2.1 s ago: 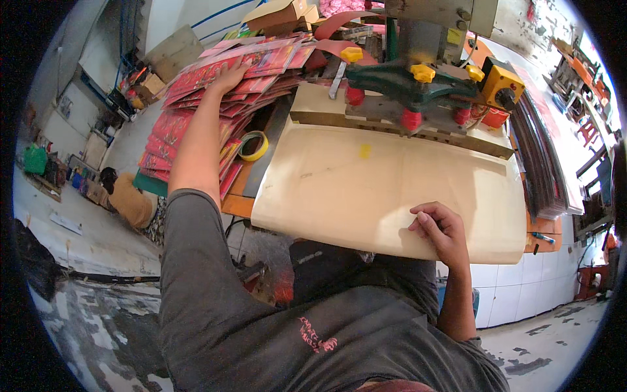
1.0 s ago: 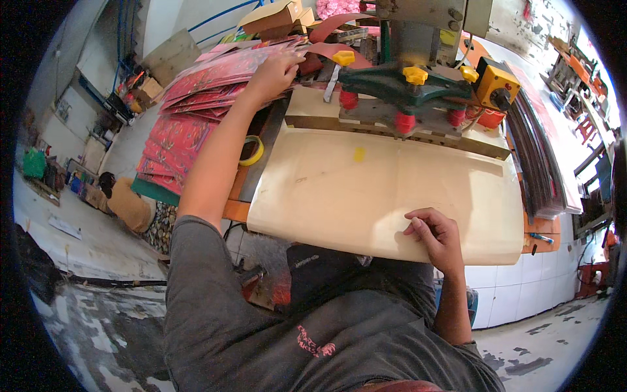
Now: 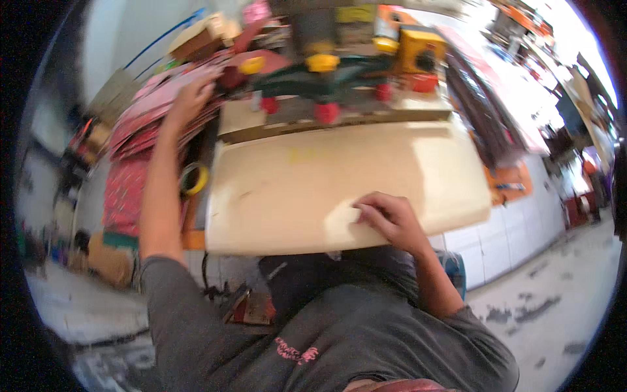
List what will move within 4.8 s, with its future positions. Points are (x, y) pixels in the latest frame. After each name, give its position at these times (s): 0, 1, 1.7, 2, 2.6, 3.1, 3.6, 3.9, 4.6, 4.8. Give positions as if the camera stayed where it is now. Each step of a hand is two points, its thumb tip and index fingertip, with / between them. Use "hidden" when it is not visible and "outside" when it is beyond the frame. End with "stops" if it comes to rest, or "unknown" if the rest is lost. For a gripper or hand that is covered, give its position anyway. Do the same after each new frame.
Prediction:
left hand: (210, 85)/(218, 73) (178, 205)/(175, 180) (202, 231)/(202, 213) (208, 229)/(209, 213) (235, 223)/(236, 208) stops
right hand: (365, 208)/(358, 207) (550, 149)/(548, 149) (548, 142)/(547, 149) (547, 142)/(546, 147) (546, 141)/(547, 152) (549, 131)/(550, 151) (542, 135)/(546, 137) (522, 145)/(534, 138) (518, 134)/(535, 141) (519, 133)/(535, 140)

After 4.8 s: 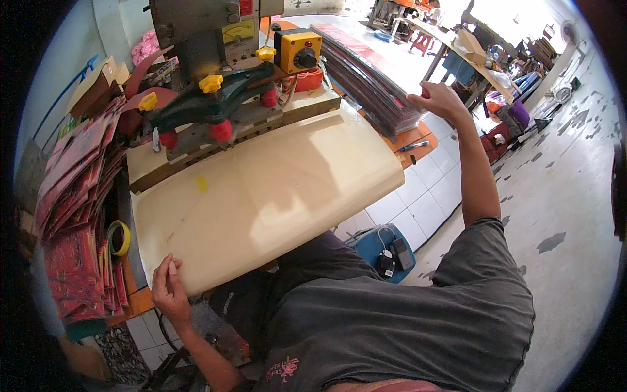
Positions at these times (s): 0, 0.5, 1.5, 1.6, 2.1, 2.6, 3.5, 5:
bundle of long red printed packaging sheets: (375, 58) (376, 57) (388, 52) (390, 51) (383, 64) (387, 68) (392, 69) (405, 51)
right hand: (410, 97)/(427, 98) (412, 96)/(421, 95) (426, 90)/(423, 80) (430, 86)/(427, 76) (434, 116)/(429, 102) (438, 119)/(436, 112) (438, 112)/(432, 116) (442, 113)/(429, 101)

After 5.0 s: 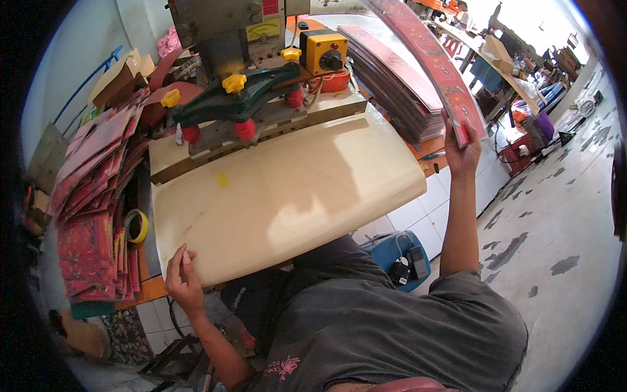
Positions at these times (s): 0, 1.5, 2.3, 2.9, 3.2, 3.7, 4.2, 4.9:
bundle of long red printed packaging sheets: (431, 57) (223, 177) (279, 189) (268, 198) (275, 194) (280, 191) stops
left hand: (185, 258)/(183, 246) (156, 337)/(137, 235) (242, 255)/(253, 254) (152, 263)/(131, 248) (157, 258)/(143, 239) (133, 252)/(140, 232) (135, 252)/(142, 235) (136, 253)/(142, 238)
right hand: (466, 122)/(455, 109) (393, 221)/(360, 203) (401, 142)/(395, 126) (392, 145)/(386, 136) (380, 148)/(376, 128) (410, 128)/(381, 129) (415, 137)/(403, 134) (414, 139)/(403, 138)

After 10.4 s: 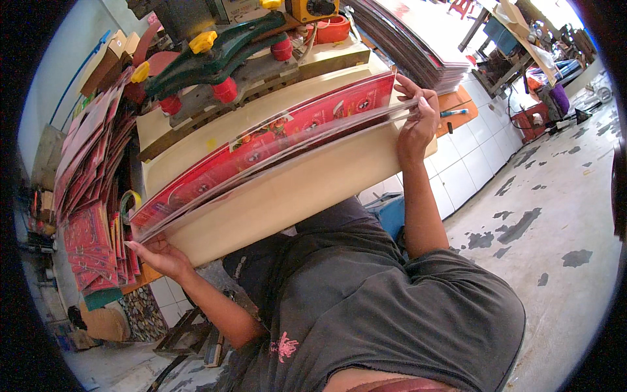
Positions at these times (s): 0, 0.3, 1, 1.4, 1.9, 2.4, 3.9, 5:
bundle of long red printed packaging sheets: (274, 150) (275, 146) (272, 151) (267, 152) (268, 158) (262, 161) (276, 180) (279, 182)
left hand: (127, 246)/(133, 215) (125, 246)/(130, 214) (128, 247)/(131, 220) (131, 239)/(136, 222) (133, 241)/(140, 226) (120, 241)/(125, 220) (159, 229)/(147, 230) (161, 232)/(156, 232)
right hand: (422, 98)/(414, 94) (424, 99)/(415, 94) (431, 89)/(405, 71) (413, 85)/(384, 76) (403, 93)/(387, 86) (410, 88)/(396, 87) (405, 115)/(412, 117) (400, 111)/(401, 116)

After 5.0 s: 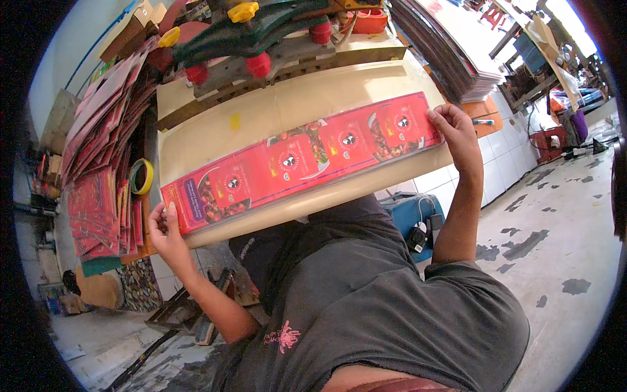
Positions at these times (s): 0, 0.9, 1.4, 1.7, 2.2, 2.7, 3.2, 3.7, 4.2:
long red printed packaging sheet: (298, 159) (287, 116) (284, 105) (285, 104) (283, 104) stops
left hand: (170, 204)/(164, 204) (169, 155)/(165, 148) (172, 148)/(169, 142) (172, 143)/(169, 136) (179, 142)/(174, 140) (179, 140)/(176, 137) (175, 144)/(171, 140) stops
right hand: (430, 112)/(430, 117) (408, 81)/(406, 75) (397, 77)/(397, 74) (400, 74)/(398, 70) (405, 76)/(404, 70) (402, 75)/(402, 70) stops

